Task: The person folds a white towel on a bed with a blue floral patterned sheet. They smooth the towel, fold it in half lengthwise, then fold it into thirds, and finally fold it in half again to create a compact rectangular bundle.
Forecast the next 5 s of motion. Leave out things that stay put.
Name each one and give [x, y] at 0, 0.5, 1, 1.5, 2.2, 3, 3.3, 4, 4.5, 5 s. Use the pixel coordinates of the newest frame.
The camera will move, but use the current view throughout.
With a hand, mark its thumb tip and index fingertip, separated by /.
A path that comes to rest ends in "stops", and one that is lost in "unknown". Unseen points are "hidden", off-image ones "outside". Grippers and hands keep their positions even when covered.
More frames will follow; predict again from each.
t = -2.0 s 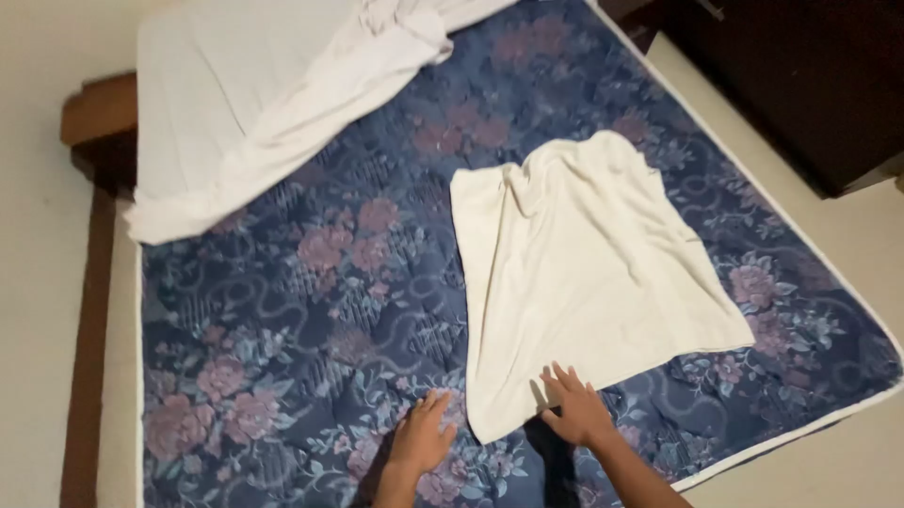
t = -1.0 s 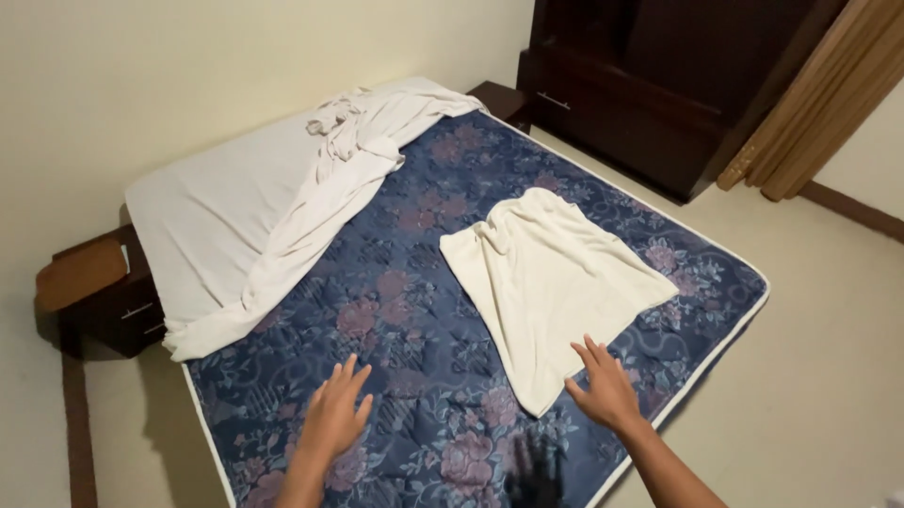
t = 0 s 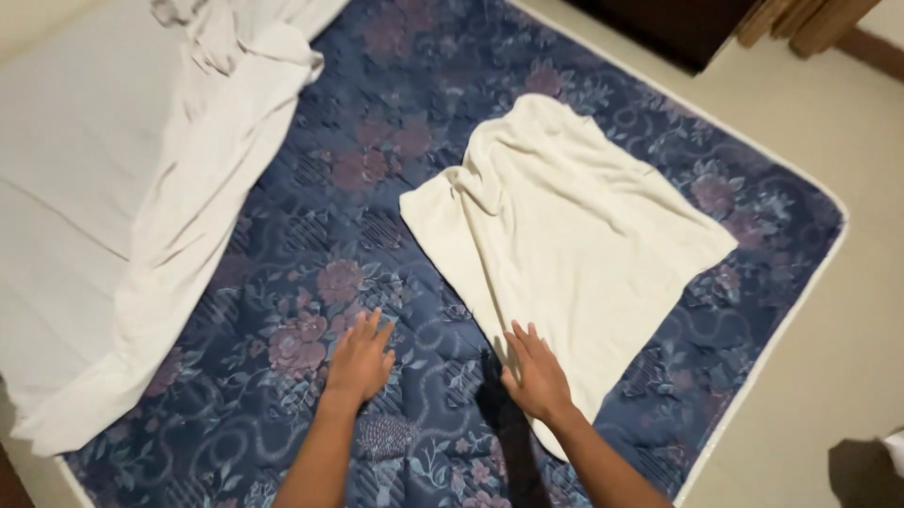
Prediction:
white towel: [568, 254] [568, 254] [562, 242] [532, 263] [516, 279] [503, 274] [511, 280] [515, 268] [504, 278] [498, 284]
left hand: [392, 356]/[390, 322] [423, 301]/[430, 268] [421, 262]/[435, 236] [359, 299]/[370, 272] [339, 303]/[343, 271] [304, 303]/[303, 282] [307, 311]/[298, 279] [425, 390]/[431, 356] [457, 426]/[463, 386] [509, 493]/[526, 464]
right hand: [508, 371]/[507, 331] [480, 345]/[487, 309] [483, 333]/[485, 311] [438, 371]/[434, 345] [390, 372]/[393, 331] [388, 368]/[380, 342] [384, 372]/[381, 344] [503, 427]/[494, 385] [517, 475]/[506, 418] [542, 506]/[531, 471]

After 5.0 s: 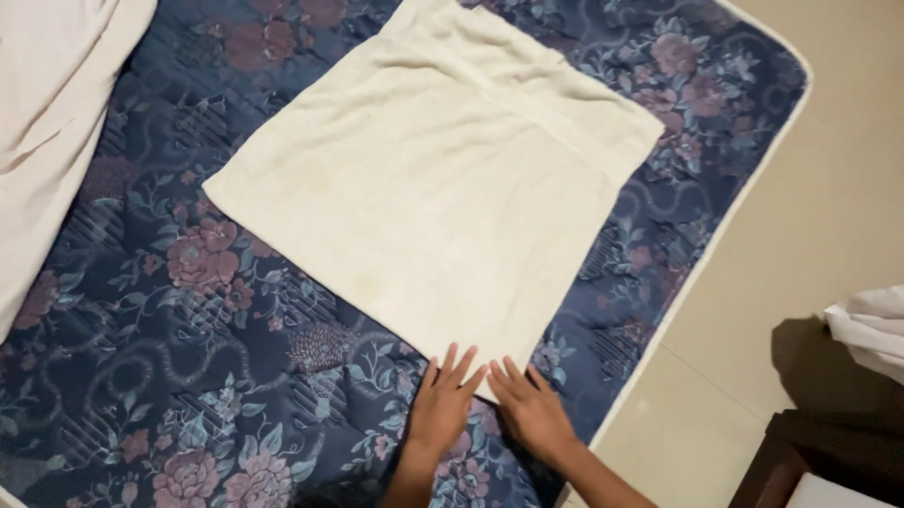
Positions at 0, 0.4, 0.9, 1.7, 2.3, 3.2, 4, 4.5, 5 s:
white towel: [445, 183] [434, 184] [434, 184] [434, 184] [434, 184] [434, 184] [434, 184] [395, 185] [401, 184]
left hand: [468, 397]/[484, 366] [446, 432]/[447, 393] [377, 452]/[354, 397] [549, 393]/[516, 333] [560, 329]/[523, 272] [471, 147]/[429, 119] [479, 67]/[451, 52] [451, 8]/outside [441, 9]/[434, 4]
right hand: [503, 406]/[490, 373] [522, 413]/[513, 370] [652, 400]/[650, 335] [889, 291]/[901, 218] [863, 187]/[869, 119] [665, 23]/outside outside [475, 6]/outside [465, 17]/[449, 12]

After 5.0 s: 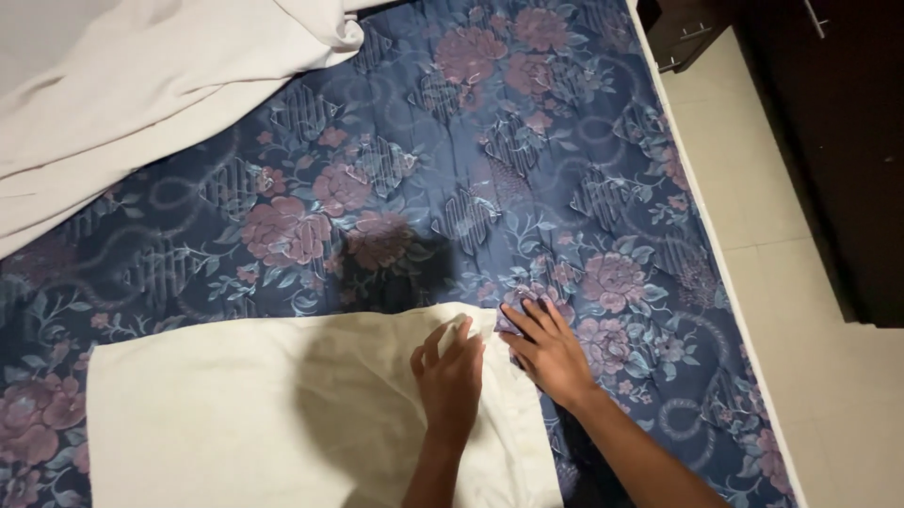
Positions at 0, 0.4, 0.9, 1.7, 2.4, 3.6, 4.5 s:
white towel: [318, 444] [319, 432] [318, 428] [325, 444] [336, 451] [337, 454] [355, 454]
left hand: [482, 347]/[478, 338] [501, 351]/[495, 340] [485, 312]/[477, 287] [478, 355]/[470, 328] [385, 331]/[378, 297] [403, 307]/[397, 306] [377, 360]/[365, 345]
right hand: [515, 352]/[502, 335] [535, 299]/[529, 288] [520, 319]/[523, 300] [531, 288]/[537, 279] [459, 372]/[460, 346] [475, 333]/[475, 299] [432, 373]/[429, 333]

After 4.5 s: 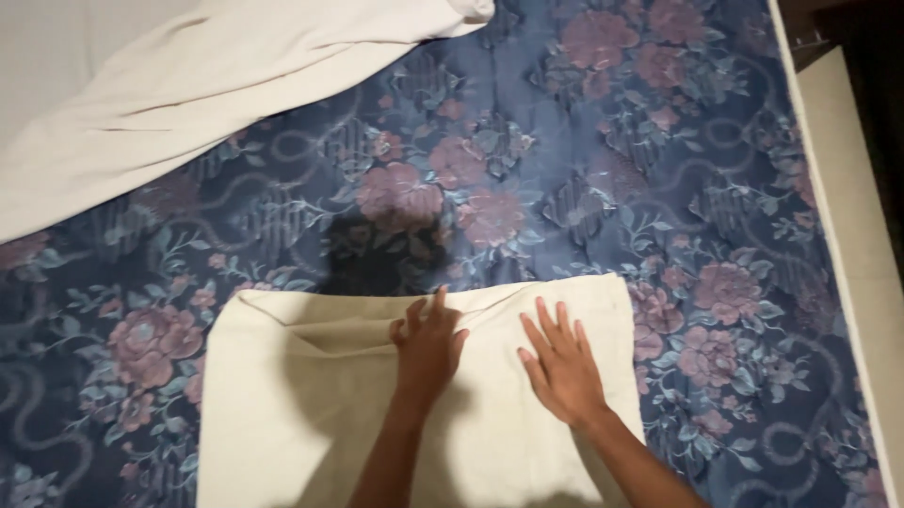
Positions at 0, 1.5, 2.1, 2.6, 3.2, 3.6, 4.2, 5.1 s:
white towel: [421, 423] [441, 429] [427, 422] [415, 423] [414, 429] [420, 426] [423, 419] [414, 461]
left hand: [465, 334]/[456, 317] [252, 307]/[254, 291] [265, 325]/[256, 316] [276, 311]/[239, 286] [374, 373]/[363, 336] stops
right hand: [524, 355]/[524, 314] [444, 351]/[448, 315] [444, 348]/[450, 313] [446, 347]/[450, 312] [432, 347]/[444, 311] [467, 314]/[461, 292] [477, 313]/[476, 282] [500, 427]/[507, 383]

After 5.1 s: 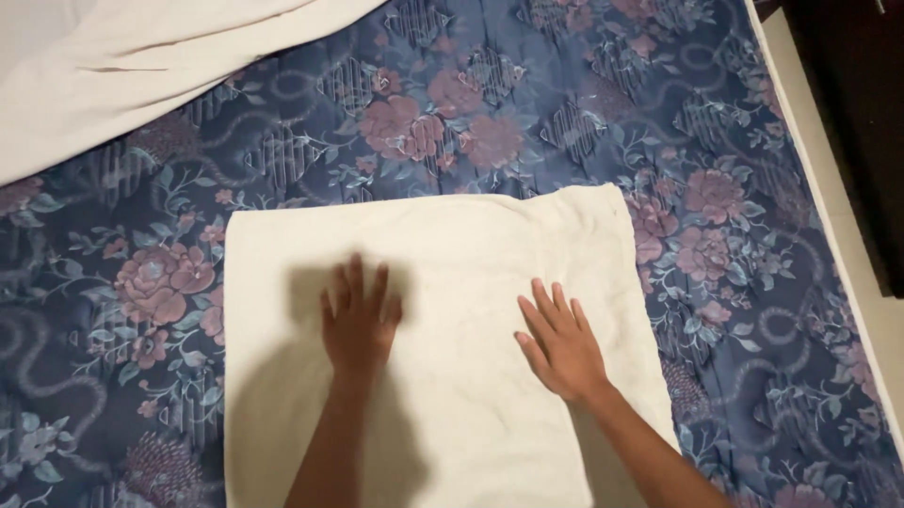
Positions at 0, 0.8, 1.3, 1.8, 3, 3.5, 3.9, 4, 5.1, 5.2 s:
white towel: [441, 378] [434, 419] [443, 421] [452, 420] [471, 425] [468, 414] [467, 409] [466, 407] [458, 419] [453, 418]
left hand: [393, 297]/[383, 263] [484, 441]/[476, 404] outside/[548, 470] outside/[665, 468] outside [678, 395]/[655, 382] [665, 392]/[660, 380] [668, 396]/[663, 380] outside outside
right hand: [521, 338]/[523, 297] [606, 451]/[611, 405] [678, 476]/[664, 440] [673, 431]/[664, 403] [689, 412]/[685, 389] [672, 369]/[661, 348] [671, 374]/[654, 357] [673, 372]/[658, 358] outside outside

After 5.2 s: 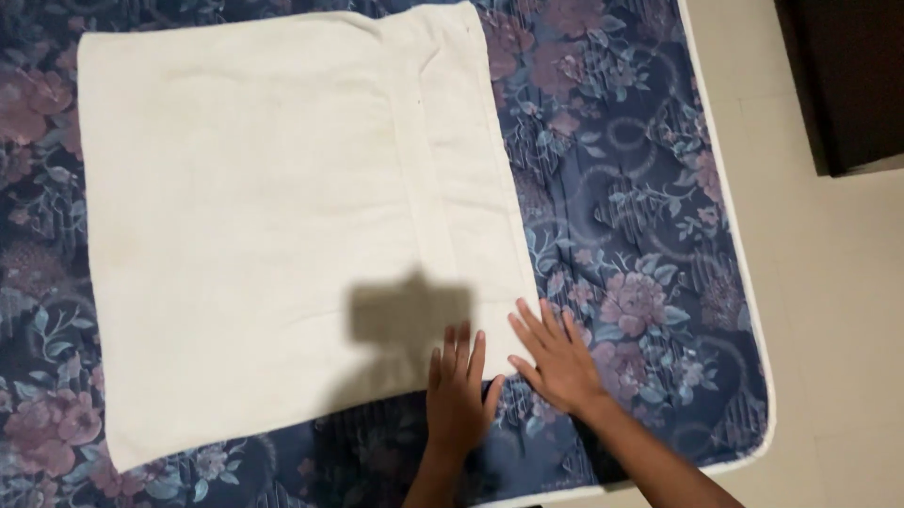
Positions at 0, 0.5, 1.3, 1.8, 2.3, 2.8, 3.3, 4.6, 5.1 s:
white towel: [304, 223] [313, 233] [308, 243] [309, 229] [306, 241] [315, 248] [317, 244] [261, 251] [268, 255]
left hand: [501, 377]/[477, 333] [447, 401]/[444, 359] [282, 432]/[245, 399] [231, 447]/[187, 417] [236, 452]/[192, 425] [238, 447]/[197, 419] [245, 440]/[204, 413] [144, 496]/[127, 461] [121, 481]/[117, 449]
right hand: [512, 359]/[512, 313] [485, 399]/[478, 350] [407, 410]/[407, 361] [388, 414]/[391, 368] [395, 414]/[398, 371] [401, 410]/[405, 368] [400, 413]/[405, 368] [163, 481]/[167, 425] [164, 451]/[162, 418]

